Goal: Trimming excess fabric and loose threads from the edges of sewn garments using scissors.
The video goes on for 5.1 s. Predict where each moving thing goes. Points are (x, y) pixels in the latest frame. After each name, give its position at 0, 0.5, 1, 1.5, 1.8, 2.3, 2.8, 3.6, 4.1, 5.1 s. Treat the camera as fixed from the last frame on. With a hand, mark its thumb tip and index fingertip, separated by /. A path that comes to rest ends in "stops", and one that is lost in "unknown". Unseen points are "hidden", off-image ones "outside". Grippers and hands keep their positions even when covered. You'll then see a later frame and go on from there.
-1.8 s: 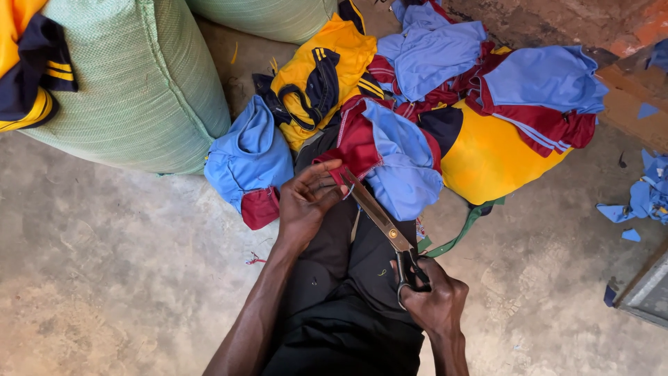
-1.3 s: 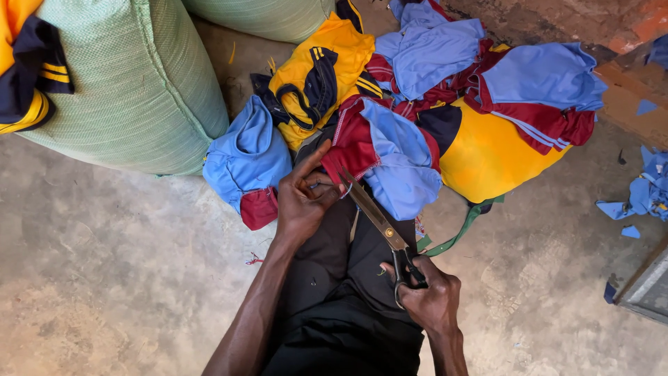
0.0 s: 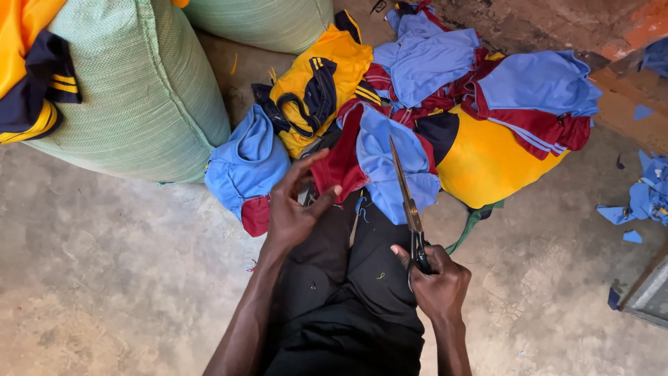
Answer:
large black-handled scissors: (412, 214) (395, 221) (382, 235) (380, 231) (384, 230) (395, 228) (394, 229) (396, 232) (389, 183) (408, 187)
left hand: (338, 187)/(325, 153) (338, 190)/(325, 154) (336, 188)/(324, 168) (336, 189)/(329, 169) (335, 186)/(325, 168) (338, 196)/(330, 160) (330, 188)/(329, 162) (318, 195)/(310, 170) (356, 212)/(360, 188) (361, 199)/(360, 181)
right hand: (397, 251)/(421, 264) (385, 261)/(409, 267) (378, 270)/(405, 272) (372, 269)/(405, 272) (377, 263)/(402, 270) (385, 263)/(408, 271) (389, 262)/(408, 270) (394, 264)/(409, 268) (359, 223)/(380, 222) (400, 230)/(412, 226)

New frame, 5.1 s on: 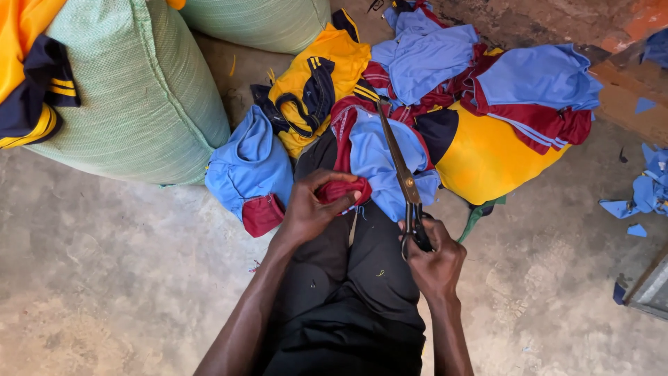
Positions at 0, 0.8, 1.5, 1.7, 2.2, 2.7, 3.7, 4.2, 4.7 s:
large black-handled scissors: (408, 184) (422, 240) (406, 247) (405, 243) (416, 253) (410, 253) (405, 247) (402, 246) (417, 236)
left hand: (361, 196)/(360, 179) (364, 227)/(362, 194) (344, 181)/(350, 174) (345, 186)/(351, 184) (337, 187)/(341, 168) (338, 189)/(334, 174) (338, 191)/(335, 177) (339, 191)/(336, 178) (349, 202)/(347, 188)
right hand: (401, 227)/(413, 223) (444, 290)/(446, 276) (433, 295)/(437, 276) (432, 290)/(434, 273) (446, 304)/(447, 285) (439, 298)/(442, 284) (429, 280)/(433, 281) (433, 294)/(433, 275) (438, 283)/(439, 273)

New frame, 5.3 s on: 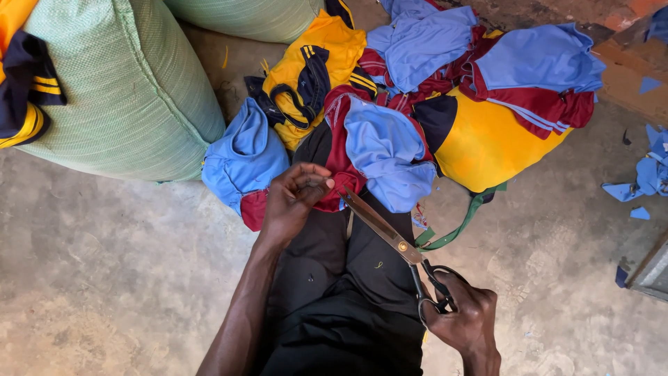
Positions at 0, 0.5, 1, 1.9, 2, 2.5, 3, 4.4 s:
large black-handled scissors: (403, 248) (400, 247) (401, 247) (417, 233) (420, 233) (394, 244) (394, 243) (504, 234)
light blue and maroon garment: (377, 149) (376, 150) (376, 150) (380, 151) (380, 152) (382, 153) (383, 154) (388, 213)
left hand: (332, 183)/(329, 175) (333, 184)/(329, 176) (330, 186)/(328, 177) (328, 192)/(330, 197) (320, 191)/(322, 195) (326, 191)/(328, 192) (325, 192)/(328, 194) (296, 216)/(352, 216)
right hand: (433, 292)/(436, 277) (430, 290)/(433, 276) (430, 296)/(434, 273) (440, 284)/(441, 269) (443, 286)/(447, 268) (426, 281)/(429, 273) (431, 287)/(429, 273) (477, 276)/(487, 271)

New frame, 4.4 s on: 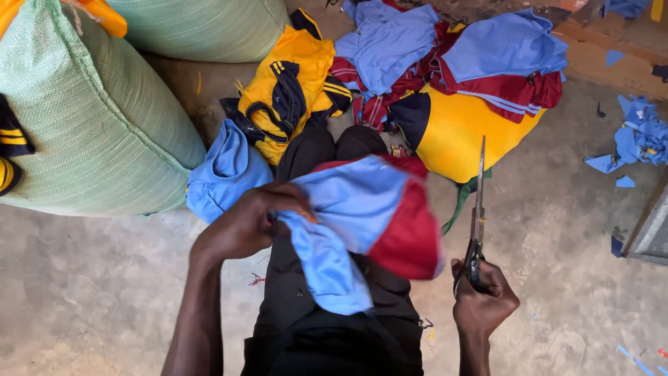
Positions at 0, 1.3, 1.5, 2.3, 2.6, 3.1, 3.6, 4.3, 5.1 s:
large black-handled scissors: (478, 221) (413, 225) (404, 220) (409, 208) (409, 209) (509, 174) (448, 198) (482, 143) (453, 161)
light blue and maroon garment: (355, 217) (342, 229) (339, 227) (338, 220) (341, 221) (339, 217) (335, 183) (314, 184) (334, 179)
left hand: (265, 232)/(318, 224) (339, 169)/(352, 165) (340, 169)/(349, 160) (325, 132)/(326, 137) (278, 204)/(270, 224) (258, 216)/(249, 184) (254, 206)/(253, 211) (185, 160)/(177, 165) (251, 172)/(256, 170)
right hand: (458, 267)/(467, 260) (422, 272)/(439, 263) (412, 266)/(432, 255) (408, 250)/(423, 244) (400, 253)/(420, 250) (470, 217)/(488, 221) (429, 235)/(438, 237) (444, 181)/(458, 182) (427, 200)/(439, 208)

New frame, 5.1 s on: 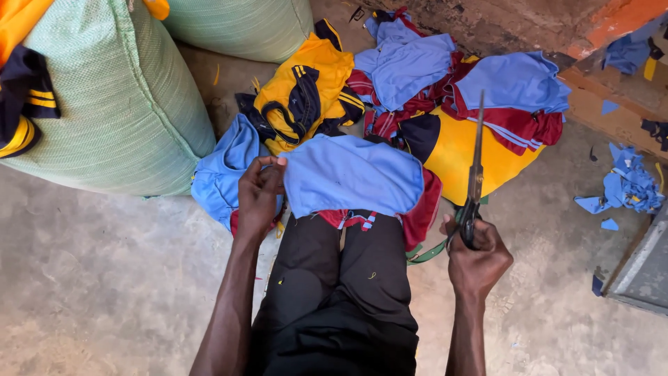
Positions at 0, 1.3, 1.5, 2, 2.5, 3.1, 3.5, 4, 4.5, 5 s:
large black-handled scissors: (476, 179) (378, 224) (378, 199) (376, 217) (392, 205) (390, 227) (374, 227) (376, 232) (390, 227) (393, 240)
light blue and maroon garment: (357, 182) (360, 185) (347, 191) (329, 189) (348, 173) (355, 179) (358, 177) (360, 179) (356, 179) (363, 176)
left hand: (279, 165)/(282, 164) (331, 225)/(318, 170) (346, 270)/(373, 217) (248, 176)/(235, 144) (317, 163)/(286, 104) (301, 167)/(300, 162) (312, 172)/(313, 173) (321, 177)/(321, 177) (319, 188)/(301, 145) (329, 176)/(320, 141)
right hand: (446, 212)/(458, 221) (368, 268)/(394, 267) (361, 246)/(386, 243) (373, 262)/(381, 257) (374, 251)/(391, 259) (383, 268)/(414, 260) (410, 273)/(406, 257) (402, 264)/(402, 264) (381, 265)/(401, 274) (376, 281)/(396, 293)

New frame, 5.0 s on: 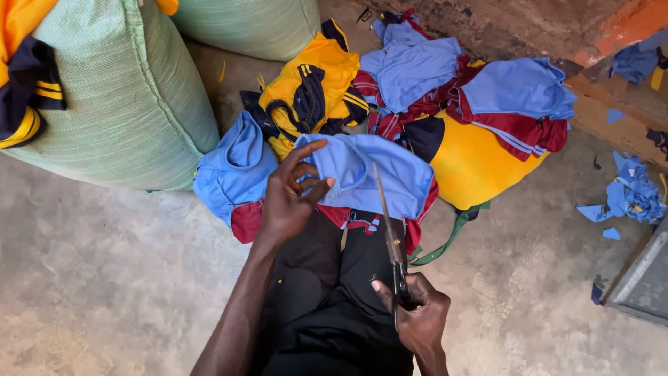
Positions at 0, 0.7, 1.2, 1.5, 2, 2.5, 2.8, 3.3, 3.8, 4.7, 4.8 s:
large black-handled scissors: (395, 244) (373, 247) (373, 246) (372, 246) (370, 243) (369, 243) (366, 242) (368, 247) (369, 247) stops
left hand: (333, 179)/(325, 144) (329, 199)/(323, 157) (328, 199)/(321, 159) (329, 198)/(322, 160) (338, 207)/(323, 156) (336, 205)/(318, 157) (340, 212)/(315, 151) (322, 192)/(316, 156) (329, 200)/(316, 161) (325, 194)/(317, 158) (331, 199)/(314, 153)
right hand: (377, 284)/(397, 297) (368, 285)/(395, 287) (367, 283)/(394, 278) (365, 283)/(393, 288) (358, 282)/(392, 286) (358, 281)/(391, 291) (356, 282)/(390, 283) (361, 286)/(391, 286) (360, 284)/(393, 293) (361, 283)/(391, 283) (362, 281)/(395, 281)

